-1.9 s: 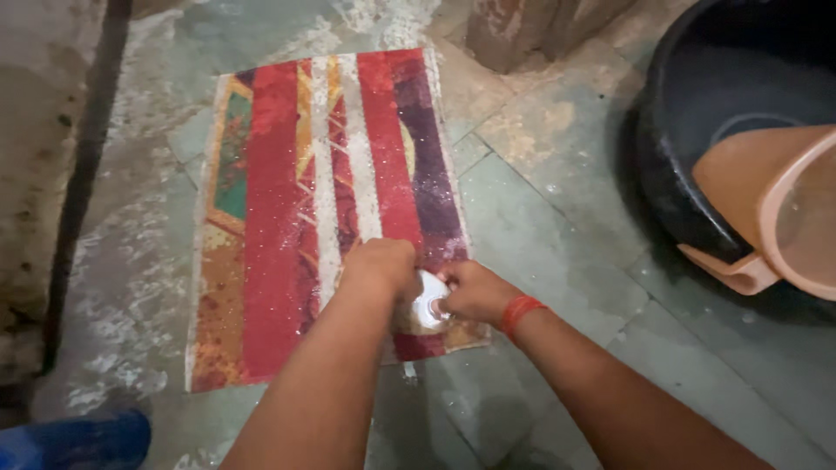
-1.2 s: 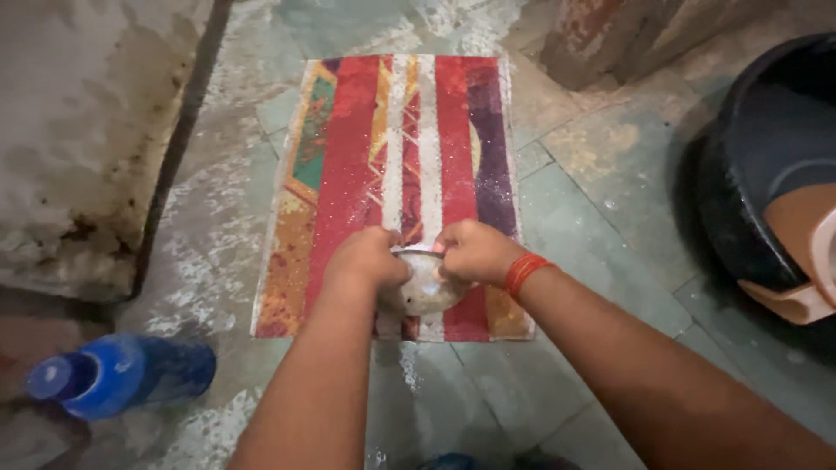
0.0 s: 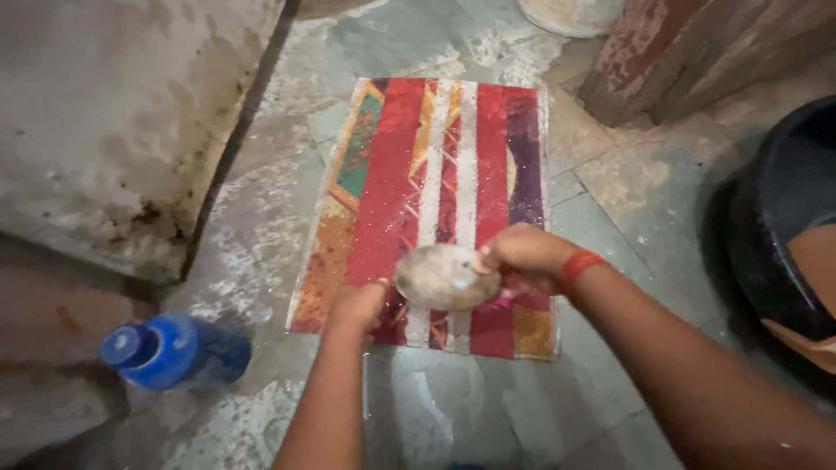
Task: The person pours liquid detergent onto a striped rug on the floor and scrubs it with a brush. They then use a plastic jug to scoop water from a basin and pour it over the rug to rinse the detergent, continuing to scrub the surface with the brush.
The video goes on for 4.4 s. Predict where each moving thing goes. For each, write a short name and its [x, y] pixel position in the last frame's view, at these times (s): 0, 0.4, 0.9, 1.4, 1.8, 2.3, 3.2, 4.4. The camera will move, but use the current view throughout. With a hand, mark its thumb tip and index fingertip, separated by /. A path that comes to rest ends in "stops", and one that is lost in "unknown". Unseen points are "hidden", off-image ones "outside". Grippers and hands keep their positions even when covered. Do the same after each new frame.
oval scrub brush with pink and white bristles: [447, 277] [510, 298] [508, 292] [600, 285] [592, 282] [613, 294] stops
peach plastic jug: [815, 281] [815, 281] [815, 281] [815, 281] [815, 281] [815, 281] [815, 281] outside
left hand: [384, 281]/[380, 305] [456, 290]/[456, 285] [469, 285]/[466, 280] [456, 300]/[454, 300] [471, 328]/[469, 316] [519, 270]/[509, 257] [567, 276]/[560, 254] [637, 270]/[628, 249]
right hand: [476, 267]/[479, 270] [551, 276]/[538, 271] [521, 333]/[509, 255] [597, 300]/[608, 279] [596, 323]/[609, 276] [653, 275]/[659, 246] [810, 223]/[825, 217] outside

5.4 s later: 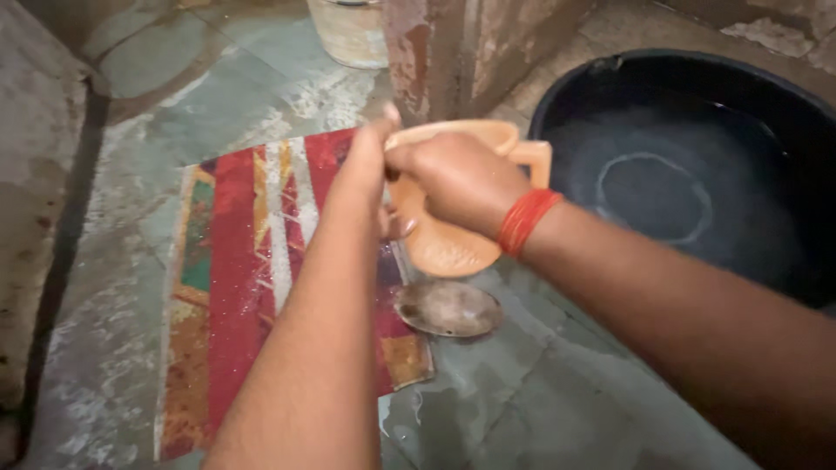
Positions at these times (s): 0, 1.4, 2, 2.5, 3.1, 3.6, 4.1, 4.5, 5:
peach plastic jug: [452, 202] [304, 226] [306, 227] [297, 225] [318, 216] [346, 249] [466, 203] [423, 222] [351, 216]
left hand: [390, 112]/[405, 155] [291, 251]/[298, 250] [325, 243]/[339, 272] [311, 255]/[318, 254] [294, 248]/[294, 247] [430, 217]/[428, 208] [570, 233]/[573, 236] [402, 174]/[402, 181] [311, 235]/[309, 240]
right hand: [420, 182]/[389, 174] [450, 348]/[430, 339] [458, 288]/[455, 285] [430, 265]/[422, 251] [426, 315]/[443, 260] [458, 261]/[440, 260] [532, 255]/[509, 248] [511, 210]/[480, 217] [411, 204]/[412, 203]

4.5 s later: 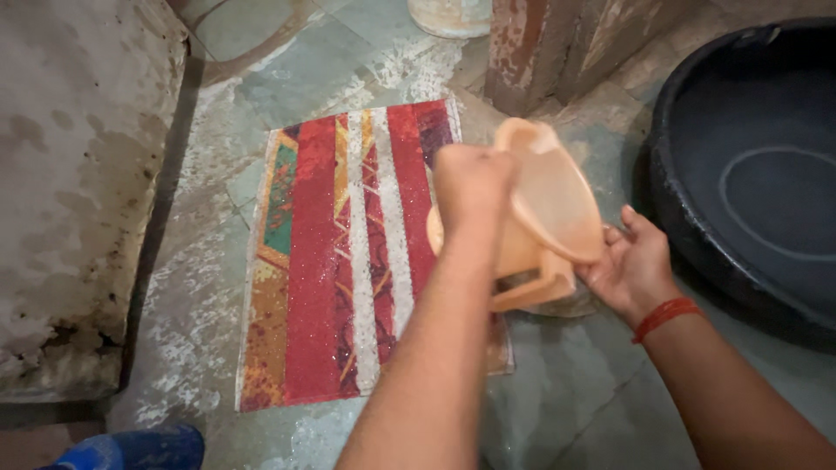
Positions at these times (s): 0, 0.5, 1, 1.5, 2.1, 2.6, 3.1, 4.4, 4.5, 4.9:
peach plastic jug: [529, 215] [447, 201] [507, 120] [804, 122] [775, 153] [612, 89] [388, 187] [343, 195] [295, 204] [162, 298]
left hand: [502, 160]/[500, 167] [391, 217]/[387, 222] [460, 155]/[467, 169] [593, 159]/[598, 193] [592, 172]/[590, 206] [431, 203]/[437, 213] [324, 225]/[347, 214] [257, 211]/[248, 182] [212, 234]/[212, 215] [127, 332]/[118, 327]
right hand: [617, 210]/[576, 214] [506, 194]/[504, 193] [553, 168]/[564, 169] [811, 159]/outside [830, 152]/[835, 158] [696, 58]/[711, 35] [425, 131]/[426, 106] [416, 205]/[412, 224] [439, 225]/[460, 222] [486, 291]/[507, 234]

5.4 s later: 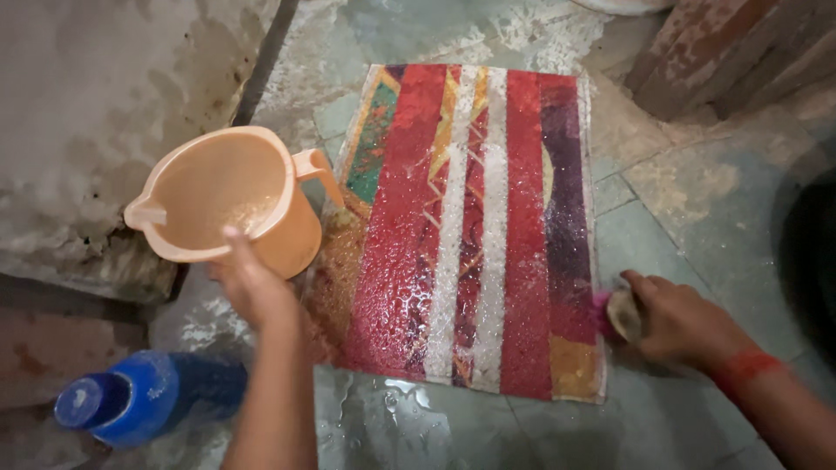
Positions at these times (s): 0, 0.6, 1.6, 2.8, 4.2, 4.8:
oval scrub brush with pink and white bristles: [634, 320] [520, 266] [455, 269] [625, 291] [454, 286] [465, 293]
red striped rug: [464, 222] [464, 222] [487, 202] stops
left hand: [228, 229]/[219, 240] [321, 304]/[299, 312] [387, 306]/[379, 308] [381, 308]/[380, 309] [386, 288]/[379, 304] [398, 314]/[379, 309]
right hand: [614, 348]/[624, 275] [515, 308]/[536, 222] [438, 311]/[465, 241] [575, 311]/[621, 264] [433, 321]/[463, 260] [458, 332]/[469, 266]

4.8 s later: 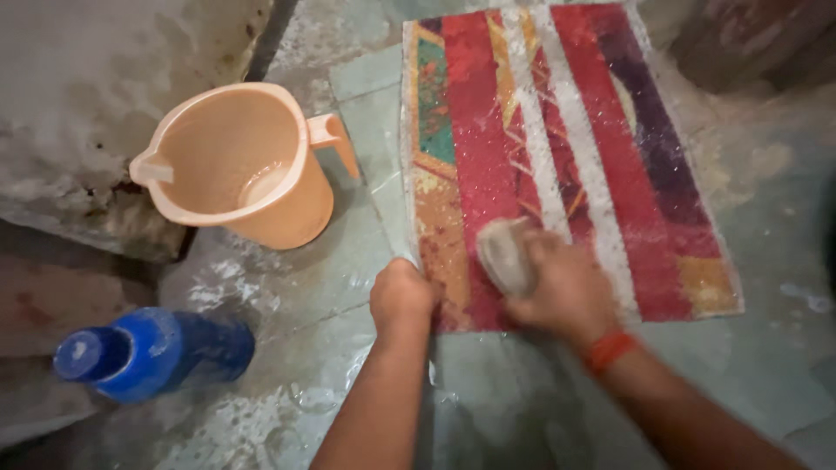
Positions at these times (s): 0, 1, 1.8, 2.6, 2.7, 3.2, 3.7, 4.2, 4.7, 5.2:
oval scrub brush with pink and white bristles: [509, 261] [692, 244] [561, 244] [635, 227] [614, 237] [689, 234] [730, 275] [671, 277] [700, 279] [704, 278]
red striped rug: [549, 159] [549, 170] [573, 185] [578, 182] [576, 185] [572, 190] [554, 181] stops
left hand: [436, 284]/[414, 279] [444, 308]/[427, 303] [512, 307]/[484, 301] [505, 303]/[476, 303] [503, 298]/[472, 298] [473, 297]/[459, 294] [412, 265]/[403, 260] [541, 288]/[538, 272] [562, 319]/[558, 285] [552, 310]/[548, 281]
right hand: [508, 300]/[521, 228] [650, 248]/[711, 216] [544, 283]/[576, 214] [603, 257]/[665, 190] [588, 274]/[638, 201] [658, 260]/[692, 207] [711, 253]/[749, 239] [662, 250]/[681, 238] [699, 250]/[698, 260] [706, 241]/[696, 269]

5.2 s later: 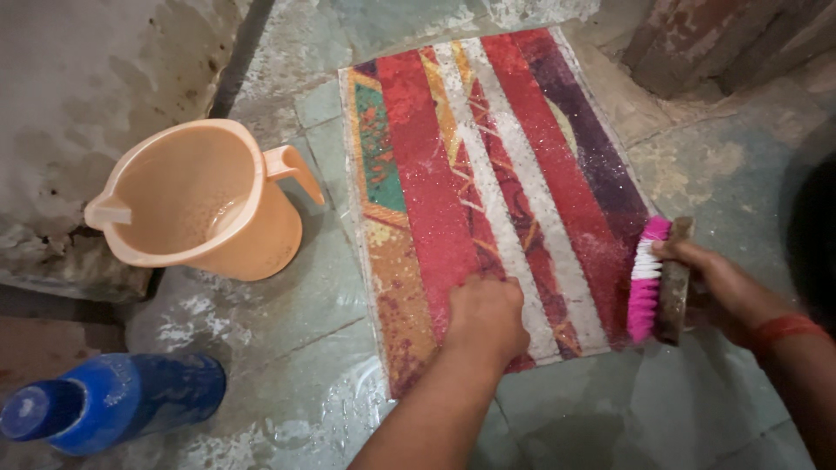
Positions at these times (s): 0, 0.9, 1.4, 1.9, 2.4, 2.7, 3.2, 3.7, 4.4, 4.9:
oval scrub brush with pink and white bristles: [661, 281] [527, 307] [561, 322] [579, 337] [680, 319] [518, 303] [512, 308] [659, 257] [696, 253] [696, 253]
red striped rug: [494, 202] [466, 206] stops
left hand: [508, 324]/[504, 294] [496, 349]/[490, 288] [499, 346]/[462, 276] [492, 347]/[459, 277] [486, 343]/[456, 276] [486, 343]/[456, 275] [484, 338]/[456, 276] [483, 345]/[454, 280] stops
right hand: [659, 244]/[655, 270] [526, 344]/[557, 261] [559, 373]/[574, 279] [575, 376]/[599, 288] [644, 338]/[683, 280] [521, 344]/[538, 259] [520, 351]/[542, 260] [624, 260]/[677, 227] [588, 260]/[617, 269] [603, 261]/[614, 261]

